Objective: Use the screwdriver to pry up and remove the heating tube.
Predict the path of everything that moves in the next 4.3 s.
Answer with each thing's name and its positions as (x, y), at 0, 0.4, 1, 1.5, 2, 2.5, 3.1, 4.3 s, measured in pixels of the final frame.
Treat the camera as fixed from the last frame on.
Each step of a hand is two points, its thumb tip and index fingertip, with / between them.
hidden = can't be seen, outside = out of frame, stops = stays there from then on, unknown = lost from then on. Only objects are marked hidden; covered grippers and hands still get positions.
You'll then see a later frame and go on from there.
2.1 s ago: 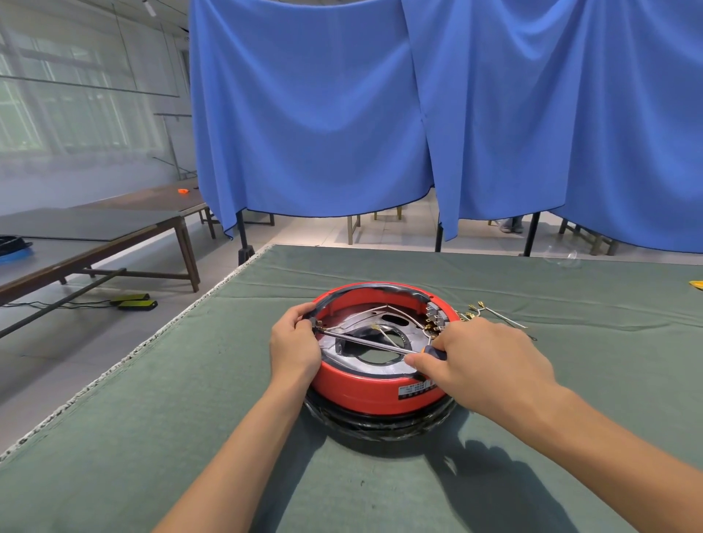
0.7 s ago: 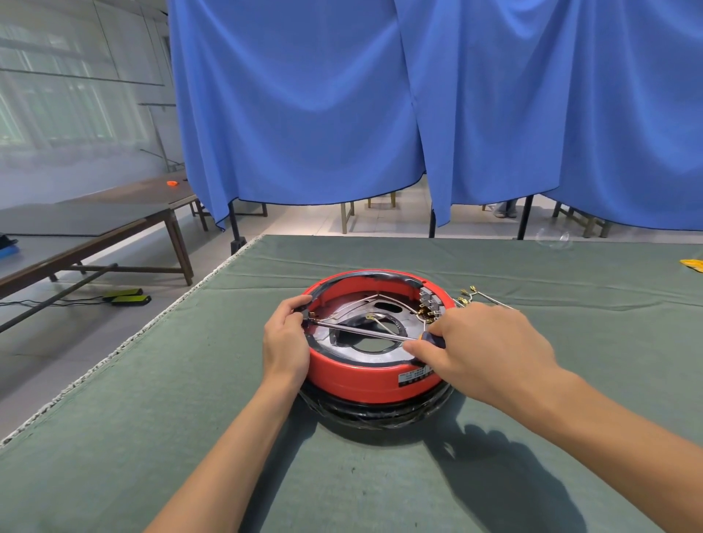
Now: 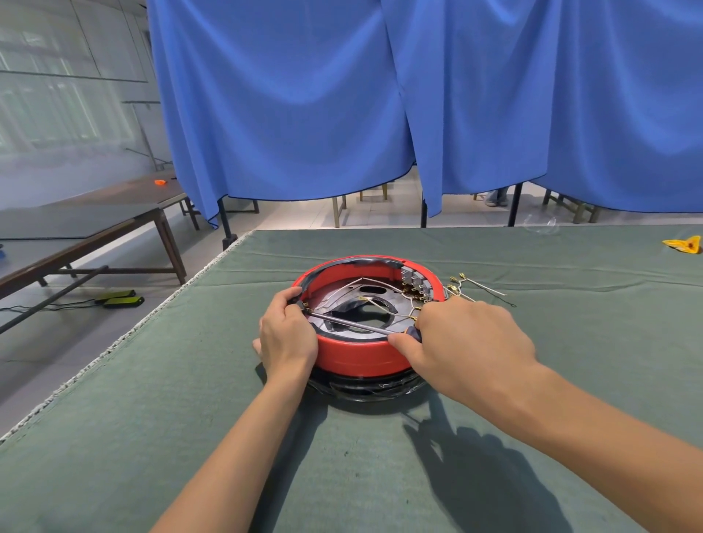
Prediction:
round red cooker base: (366, 327) (366, 328) (367, 326) (366, 327) (367, 327) (367, 327) (366, 328) (377, 348)
black and orange screwdriver: (406, 335) (437, 335) (418, 335) (414, 335) (415, 335) (413, 339) (459, 322) (435, 283)
white wire harness with brass terminals: (371, 288) (371, 288) (371, 288) (371, 288) (371, 288) (371, 288) (371, 288) (398, 315)
left hand: (284, 307)/(299, 285) (286, 311)/(298, 289) (290, 310)/(304, 289) (289, 310)/(304, 289) (289, 310)/(303, 289) (290, 310)/(302, 288) (286, 312)/(297, 291) (374, 307)/(381, 288)
right hand: (385, 323)/(436, 339) (408, 319)/(447, 336) (394, 326)/(447, 340) (390, 326)/(444, 339) (393, 326)/(448, 341) (388, 326)/(442, 343) (429, 307)/(482, 329) (432, 288)/(452, 287)

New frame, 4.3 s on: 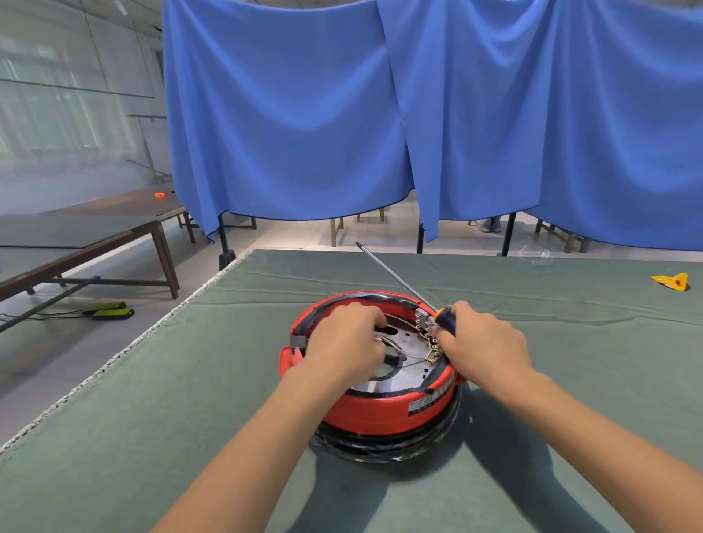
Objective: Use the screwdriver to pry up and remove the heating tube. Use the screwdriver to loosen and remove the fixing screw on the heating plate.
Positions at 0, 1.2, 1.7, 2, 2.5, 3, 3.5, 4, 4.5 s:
round red cooker base: (379, 376) (379, 376) (376, 375) (376, 375) (374, 372) (377, 375) (404, 421) (383, 429) (380, 437)
black and orange screwdriver: (437, 313) (413, 281) (482, 253) (518, 299) (490, 342) (470, 362) stops
white wire harness with brass terminals: (401, 344) (386, 310) (418, 241) (471, 283) (459, 299) stops
small black power socket: (298, 342) (298, 342) hidden hidden hidden hidden hidden (354, 336) (362, 329)
left hand: (376, 335)/(384, 316) (377, 320)/(382, 324) (366, 318)/(369, 323) (362, 323)/(365, 329) (359, 324)/(364, 333) (353, 317)/(354, 318) (330, 357)/(350, 326) (345, 336)/(350, 322) (351, 332)/(345, 324)
right hand: (434, 317)/(453, 317) (397, 293)/(405, 311) (469, 267)/(471, 273) (496, 311)/(496, 311) (483, 352)/(497, 377) (432, 303)/(447, 316) (405, 326)/(414, 295) (392, 321)/(398, 317) (365, 311)/(370, 333)

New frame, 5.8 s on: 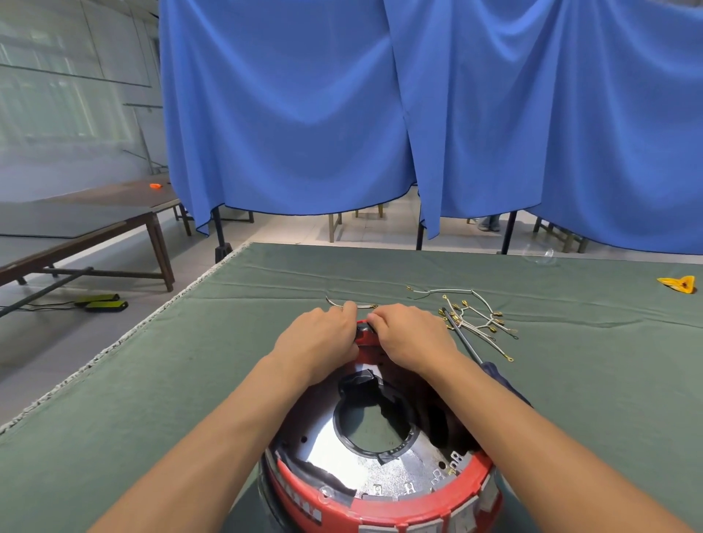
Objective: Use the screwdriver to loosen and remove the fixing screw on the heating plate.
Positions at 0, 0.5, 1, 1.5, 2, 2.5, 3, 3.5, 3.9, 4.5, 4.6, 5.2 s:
round red cooker base: (381, 440) (380, 440) (385, 422) (389, 410) (360, 396) (347, 383) (292, 329) (284, 335) (285, 333) (292, 332) stops
black and orange screwdriver: (487, 367) (487, 367) (487, 367) (487, 367) (487, 367) (493, 366) (418, 371) (420, 381) (451, 373) (488, 382) (481, 380) (415, 378)
small black power socket: (362, 329) (357, 309) (383, 295) (403, 314) (407, 318) (410, 321) stops
left hand: (354, 330)/(347, 320) (364, 309)/(361, 285) (374, 322)/(365, 280) (365, 321)/(356, 318) (304, 325)/(300, 307) (445, 363)/(424, 358) (323, 345)/(328, 319) (309, 345)/(306, 340) (305, 336)/(313, 333) (336, 355)/(324, 336) (340, 353)/(325, 336) (342, 351)/(325, 336)
right hand: (370, 307)/(370, 325) (375, 310)/(367, 313) (384, 292)/(395, 294) (418, 297)/(418, 306) (470, 336)/(480, 324) (464, 339)/(471, 356) (406, 350)/(398, 341) (401, 377)/(408, 358) (447, 373)/(439, 363) (433, 373)/(480, 382) (434, 372)/(480, 378) (424, 363)/(467, 364)

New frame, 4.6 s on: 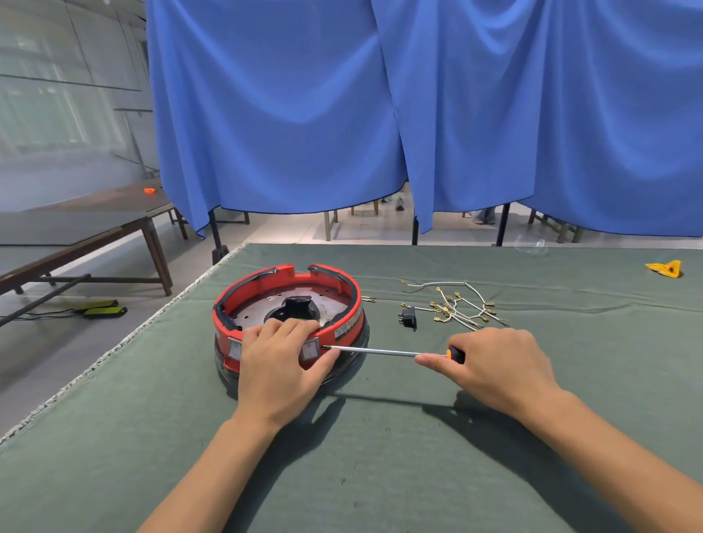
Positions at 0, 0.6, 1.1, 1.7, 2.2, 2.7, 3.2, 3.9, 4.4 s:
black and orange screwdriver: (450, 355) (410, 351) (397, 353) (385, 345) (382, 306) (361, 313) (378, 341) (400, 349) (388, 329)
left hand: (336, 346)/(321, 331) (337, 344)/(321, 331) (290, 324)/(295, 343) (284, 324)/(289, 346) (285, 324)/(295, 342) (274, 322)/(286, 321) (270, 336)/(282, 343) stops
right hand: (425, 361)/(471, 365) (415, 352)/(458, 352) (407, 353)/(454, 354) (398, 348)/(450, 346) (398, 283)/(425, 305) (390, 290)/(416, 317) (421, 306)/(447, 336) (424, 310)/(449, 344) (411, 293)/(436, 327)

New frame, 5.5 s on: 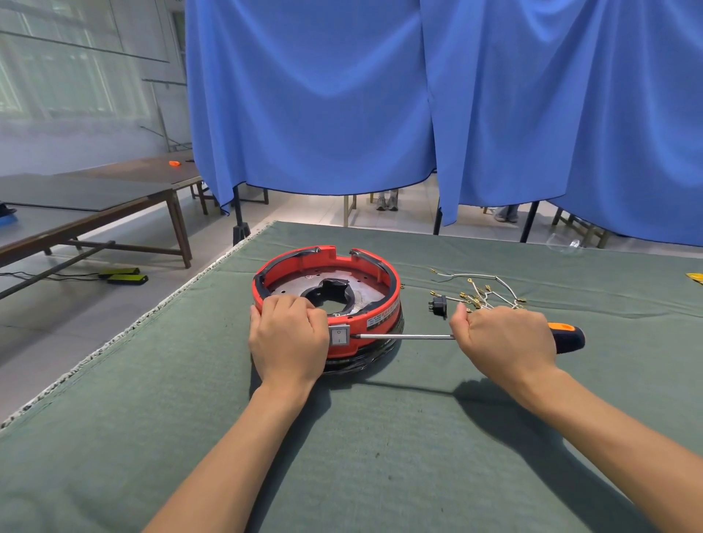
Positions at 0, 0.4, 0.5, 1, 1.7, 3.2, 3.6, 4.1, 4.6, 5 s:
black and orange screwdriver: (470, 337) (460, 319) (455, 313) (443, 300) (459, 326) (459, 279) (433, 228) (445, 204) (412, 210) (414, 193)
right hand: (457, 302)/(481, 335) (456, 287)/(479, 327) (451, 282)/(474, 320) (437, 266)/(455, 299) (456, 296)/(475, 328) (452, 261)/(432, 252) (418, 262)/(408, 228) (408, 180)/(389, 245) (377, 182)/(403, 219) (396, 171)/(413, 200)

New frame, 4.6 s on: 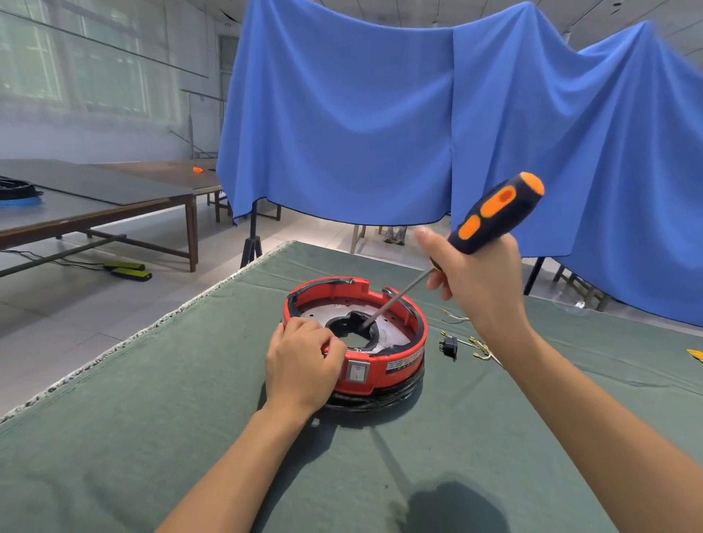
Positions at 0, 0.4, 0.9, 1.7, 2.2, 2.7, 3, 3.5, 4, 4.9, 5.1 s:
black and orange screwdriver: (448, 258) (453, 244) (439, 245) (411, 241) (392, 232) (396, 229) (413, 243) (346, 240) (333, 233) (432, 238) (435, 241)
right hand: (421, 229)/(439, 265) (441, 223)/(449, 249) (425, 232)/(444, 256) (398, 223)/(425, 243) (383, 213)/(397, 229) (382, 213)/(396, 228) (400, 231)/(429, 242) (334, 219)/(361, 235) (320, 219)/(336, 230) (420, 222)/(445, 237) (422, 225)/(449, 240)

